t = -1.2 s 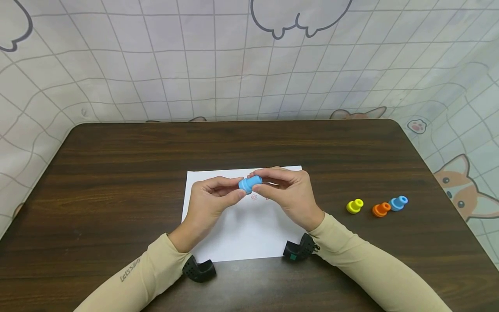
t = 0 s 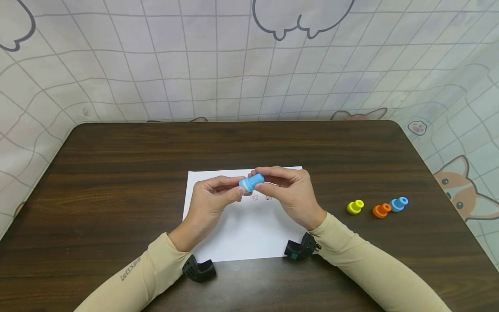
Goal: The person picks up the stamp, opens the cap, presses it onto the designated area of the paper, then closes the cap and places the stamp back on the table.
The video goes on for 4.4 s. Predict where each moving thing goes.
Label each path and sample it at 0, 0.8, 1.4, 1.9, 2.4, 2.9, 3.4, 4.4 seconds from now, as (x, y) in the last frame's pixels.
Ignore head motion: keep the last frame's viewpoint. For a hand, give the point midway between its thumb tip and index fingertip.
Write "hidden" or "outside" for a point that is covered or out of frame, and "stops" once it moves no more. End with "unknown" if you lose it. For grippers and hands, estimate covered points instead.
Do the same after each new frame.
light blue stamp: (253, 181) (261, 170) (258, 162) (252, 160) (249, 170) (247, 178) (244, 188) (242, 194)
light blue stamp cap: (245, 185) (235, 176) (214, 158) (198, 152) (199, 153) (203, 156) (205, 157) (207, 158)
left hand: (244, 184) (235, 174) (213, 157) (199, 150) (199, 152) (203, 155) (205, 156) (207, 158)
right hand: (254, 178) (261, 166) (260, 160) (254, 157) (250, 167) (246, 176) (243, 185) (241, 191)

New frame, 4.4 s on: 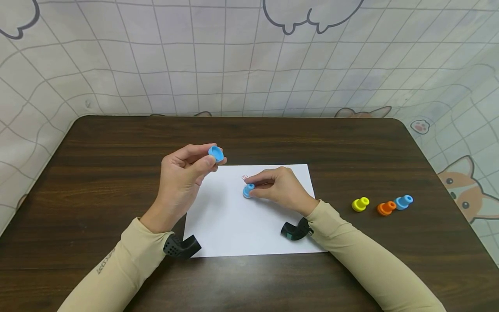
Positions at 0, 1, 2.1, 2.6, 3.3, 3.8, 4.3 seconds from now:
light blue stamp: (248, 190) (247, 191) (245, 192) (245, 189) (268, 159) (273, 160) (268, 164)
light blue stamp cap: (216, 153) (218, 155) (219, 155) (220, 156) (225, 159) (237, 168) (247, 175)
left hand: (215, 154) (217, 154) (218, 155) (220, 156) (224, 159) (236, 168) (246, 177)
right hand: (247, 187) (245, 190) (243, 191) (244, 188) (267, 160) (272, 158) (269, 163)

